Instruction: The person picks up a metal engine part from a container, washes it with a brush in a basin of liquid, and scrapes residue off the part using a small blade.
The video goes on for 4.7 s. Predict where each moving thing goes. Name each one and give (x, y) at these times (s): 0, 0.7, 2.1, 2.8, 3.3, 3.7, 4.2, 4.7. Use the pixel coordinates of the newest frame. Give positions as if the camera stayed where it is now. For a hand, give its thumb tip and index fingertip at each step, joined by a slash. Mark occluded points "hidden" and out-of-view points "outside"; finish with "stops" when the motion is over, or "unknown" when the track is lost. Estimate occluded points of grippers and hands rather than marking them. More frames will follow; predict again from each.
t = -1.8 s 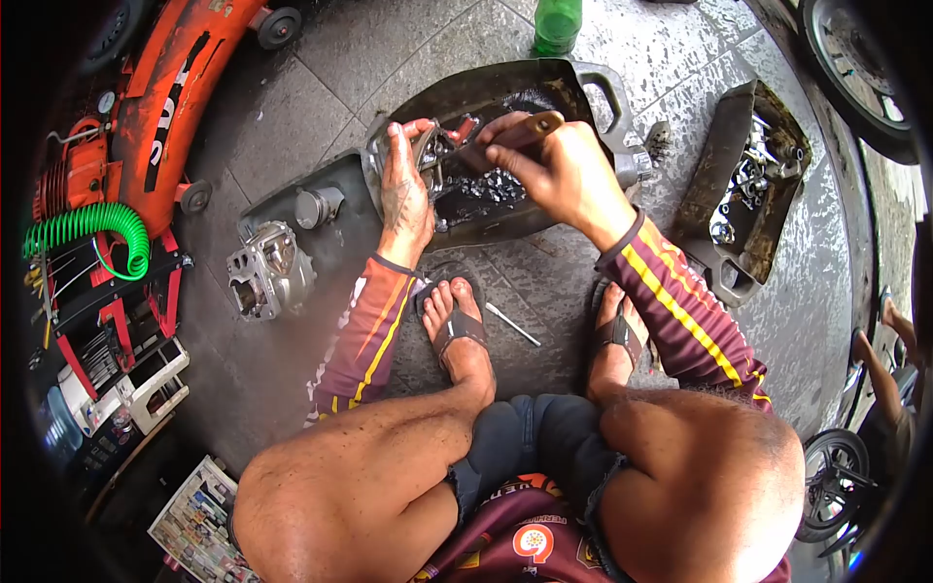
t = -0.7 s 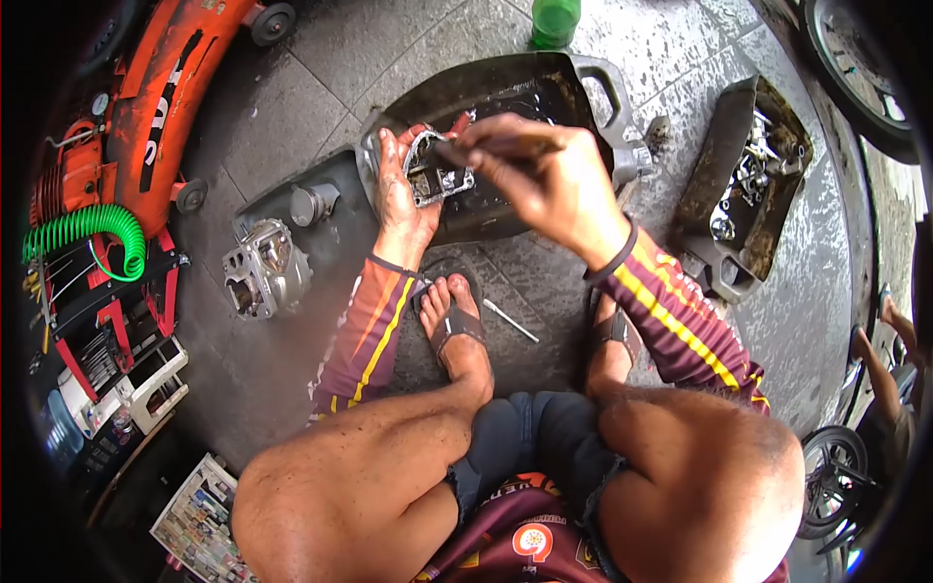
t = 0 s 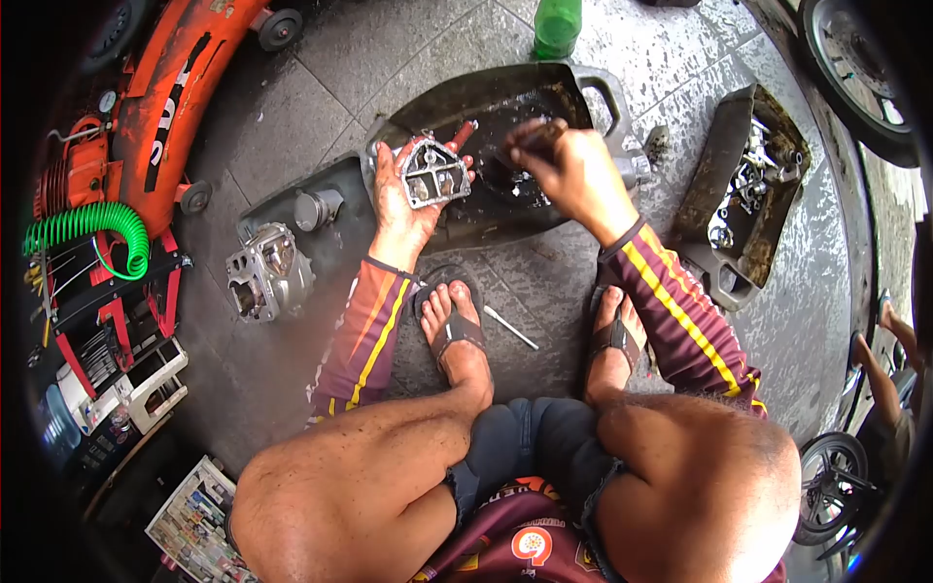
triangular ribbed metal engine cover: (433, 172) (433, 182) (403, 170) (417, 177) (420, 179) (413, 182) (413, 181) (401, 187)
paintbrush with maroon and yellow handle: (525, 152) (528, 155) (506, 211) stops
left hand: (376, 143)/(430, 138) (383, 138)/(433, 135) (361, 151)/(409, 132) (363, 154)/(424, 135) (363, 156)/(426, 135) (358, 160)/(420, 137) (368, 169)/(414, 141) (327, 172)/(406, 133)
right hand: (516, 157)/(514, 139) (531, 168)/(517, 150) (566, 222)/(564, 214) (554, 267)/(543, 237) (567, 258)/(563, 248) (566, 254)/(560, 219) (555, 265)/(554, 242) (559, 282)/(547, 263)

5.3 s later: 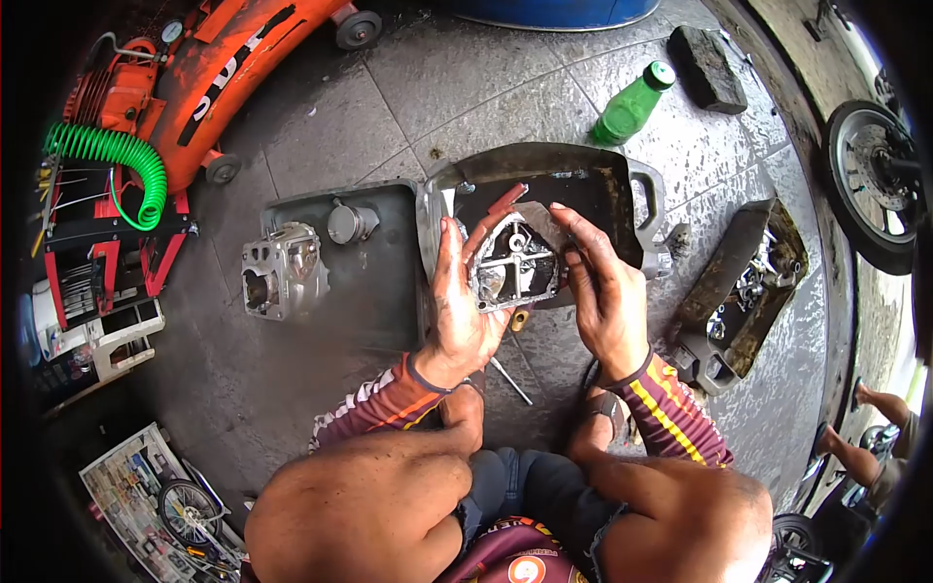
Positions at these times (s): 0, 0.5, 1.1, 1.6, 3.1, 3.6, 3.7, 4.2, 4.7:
triangular ribbed metal engine cover: (513, 265) (513, 278) (518, 289) (517, 276) (500, 260) (523, 261) (528, 262) (507, 262) (488, 250)
small flat scraper blade: (542, 223) (538, 243) (526, 255) (544, 234) (523, 286) (521, 299) (524, 298) (552, 300) (571, 288)
left hand: (435, 219)/(520, 203) (442, 231)/(525, 226) (436, 226)/(529, 227) (441, 225)/(530, 220) (418, 224)/(503, 202) (429, 240)/(520, 206) (433, 245)/(525, 211) (423, 231)/(505, 203) (402, 221)/(490, 193)
right hand: (568, 259)/(561, 210) (562, 273)/(545, 222) (574, 281)/(547, 228) (581, 251)/(593, 244) (538, 307)/(547, 293) (509, 321)/(517, 291) (514, 323)/(520, 294) (529, 326)/(535, 304) (554, 299)/(558, 276)

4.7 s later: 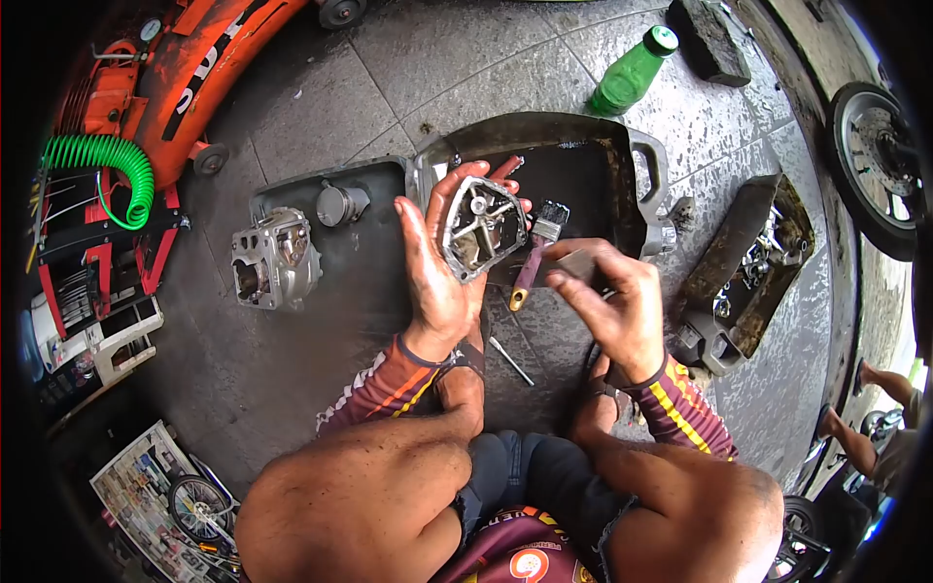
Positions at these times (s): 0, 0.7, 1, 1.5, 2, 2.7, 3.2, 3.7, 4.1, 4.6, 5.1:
triangular ribbed metal engine cover: (483, 227) (513, 244) (495, 234) (485, 241) (476, 245) (484, 252) (479, 250) (474, 247) (473, 245) stops
small flat scraper blade: (573, 267) (594, 275) (763, 146) (541, 208) (520, 251) (508, 268) (529, 245) (508, 264) (521, 250) (492, 282) (496, 274)
left hand: (388, 200)/(483, 166) (451, 229)/(523, 202) (447, 189)/(516, 187) (427, 176)/(514, 192) (398, 172)/(505, 202) (416, 174)/(509, 212) (402, 186)/(485, 203) (390, 193)/(482, 201) (381, 200)/(478, 194) (384, 199)/(476, 188) (400, 199)/(472, 188)
right hand: (555, 278)/(558, 254) (576, 286)/(568, 269) (747, 146)/(751, 140) (564, 219)/(561, 205) (545, 261)/(538, 239) (535, 274)/(529, 255) (539, 278)/(533, 258) (533, 279)/(530, 261) (527, 278)/(527, 260) (527, 280)/(525, 263) (519, 286)/(520, 268)

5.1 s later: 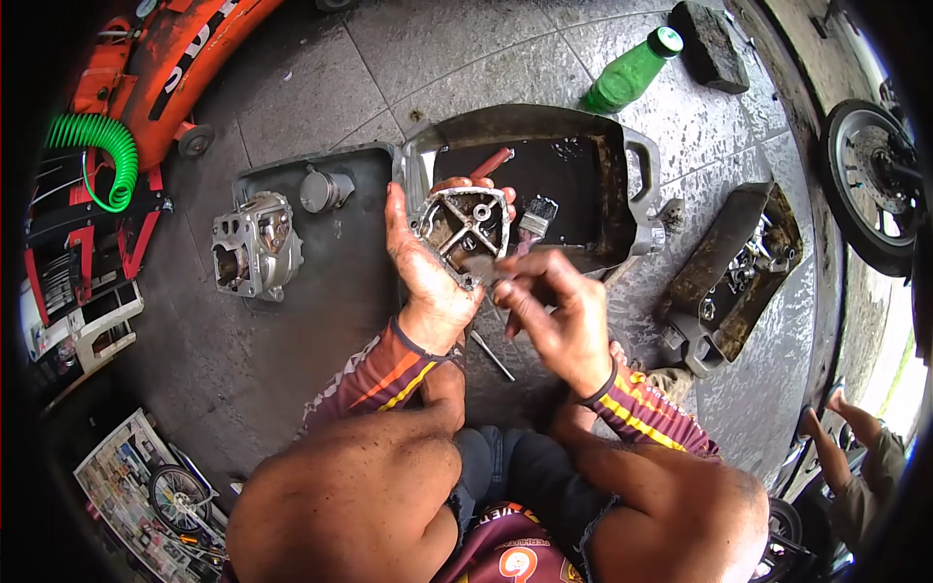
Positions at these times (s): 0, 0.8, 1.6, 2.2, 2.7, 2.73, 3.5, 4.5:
triangular ribbed metal engine cover: (464, 232) (491, 245) (464, 226) (460, 227) (463, 229) (462, 229) (455, 227) (510, 234)
small flat scraper blade: (484, 270) (528, 293) (516, 272) (507, 256) (491, 273) (483, 284) (489, 283) (559, 231)
left hand: (388, 187)/(463, 179) (434, 193)/(503, 202) (396, 180)/(460, 173) (400, 194)/(450, 177) (399, 193)/(457, 179) (399, 194)/(457, 179) (386, 197)/(445, 180) (451, 207)/(530, 173)
right hand: (507, 282)/(510, 264) (520, 293)/(511, 272) (540, 288)/(547, 270) (511, 282)/(517, 273) (509, 283)/(517, 271) (502, 292)/(511, 278) (496, 302)/(508, 292) (554, 247)/(563, 240)

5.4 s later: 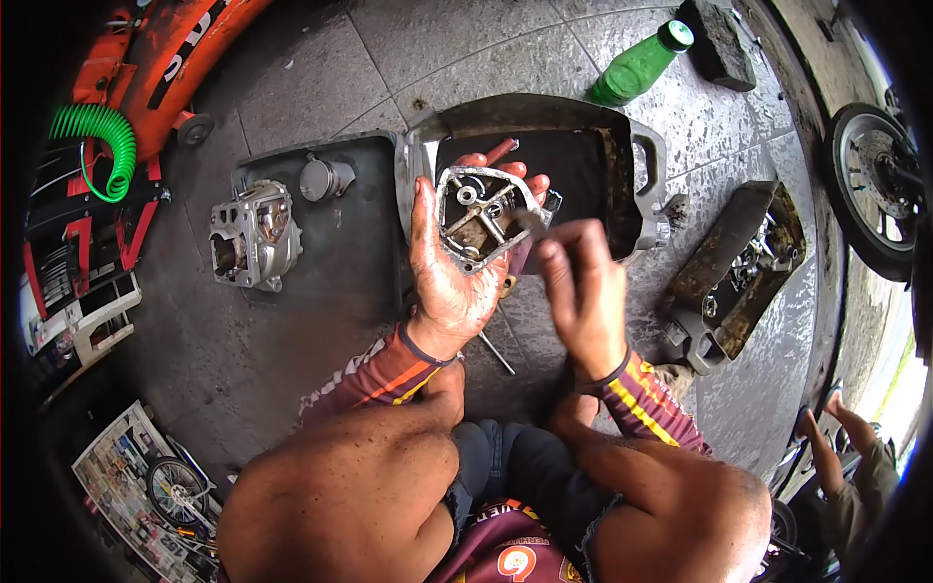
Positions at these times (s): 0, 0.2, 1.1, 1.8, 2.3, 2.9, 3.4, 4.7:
small flat scraper blade: (532, 224) (534, 221) (514, 244) (547, 219) (523, 242) (524, 243) (528, 239) (534, 233)
left hand: (410, 180)/(484, 156) (415, 180)/(480, 152) (418, 180)/(485, 158) (428, 176)/(495, 164) (431, 169)/(495, 169) (434, 170)/(497, 172) (435, 176)/(497, 176) (428, 176)/(489, 167)
right hand: (546, 241)/(557, 241) (535, 254)/(544, 252) (531, 259)/(538, 260) (553, 243)/(563, 239) (545, 251)/(558, 246) (549, 255)/(561, 253) (543, 260)/(554, 255) (537, 259)/(548, 262)

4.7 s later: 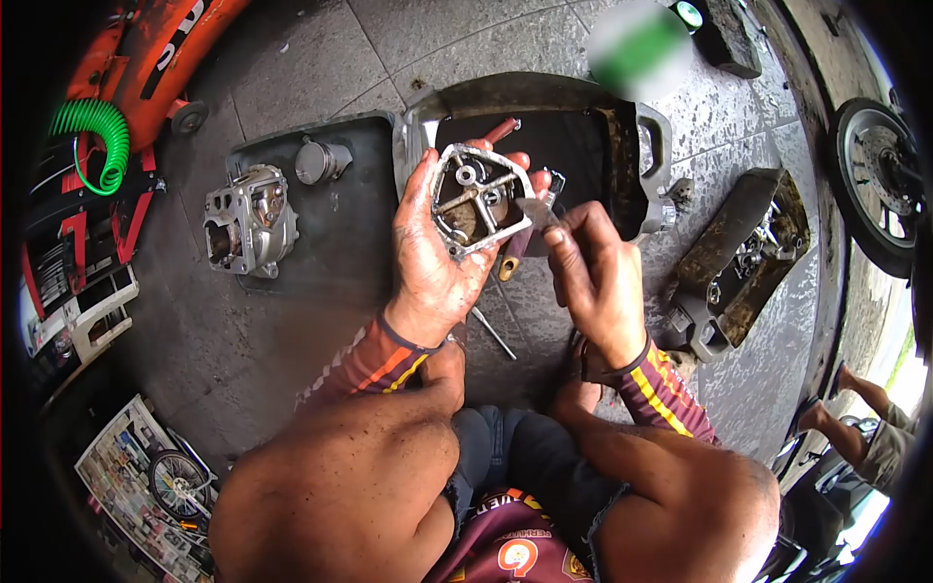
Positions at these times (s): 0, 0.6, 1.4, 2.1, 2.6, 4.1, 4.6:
triangular ribbed metal engine cover: (478, 197) (504, 206) (478, 206) (520, 231) (502, 209) stops
small flat scraper blade: (538, 213) (549, 201) (500, 237) (570, 188) (568, 214) (539, 225) (521, 244)
left hand: (428, 153)/(492, 144) (452, 169)/(525, 137) (417, 153)/(470, 151) (491, 169)/(557, 163) (441, 156)/(503, 156) (445, 161)/(504, 154) (449, 166)/(500, 155)
right hand: (542, 240)/(553, 244) (562, 221)/(570, 232) (518, 264)/(527, 260) (576, 207)/(575, 215) (588, 230)/(595, 226) (557, 241)/(559, 243) (546, 252)/(549, 246)

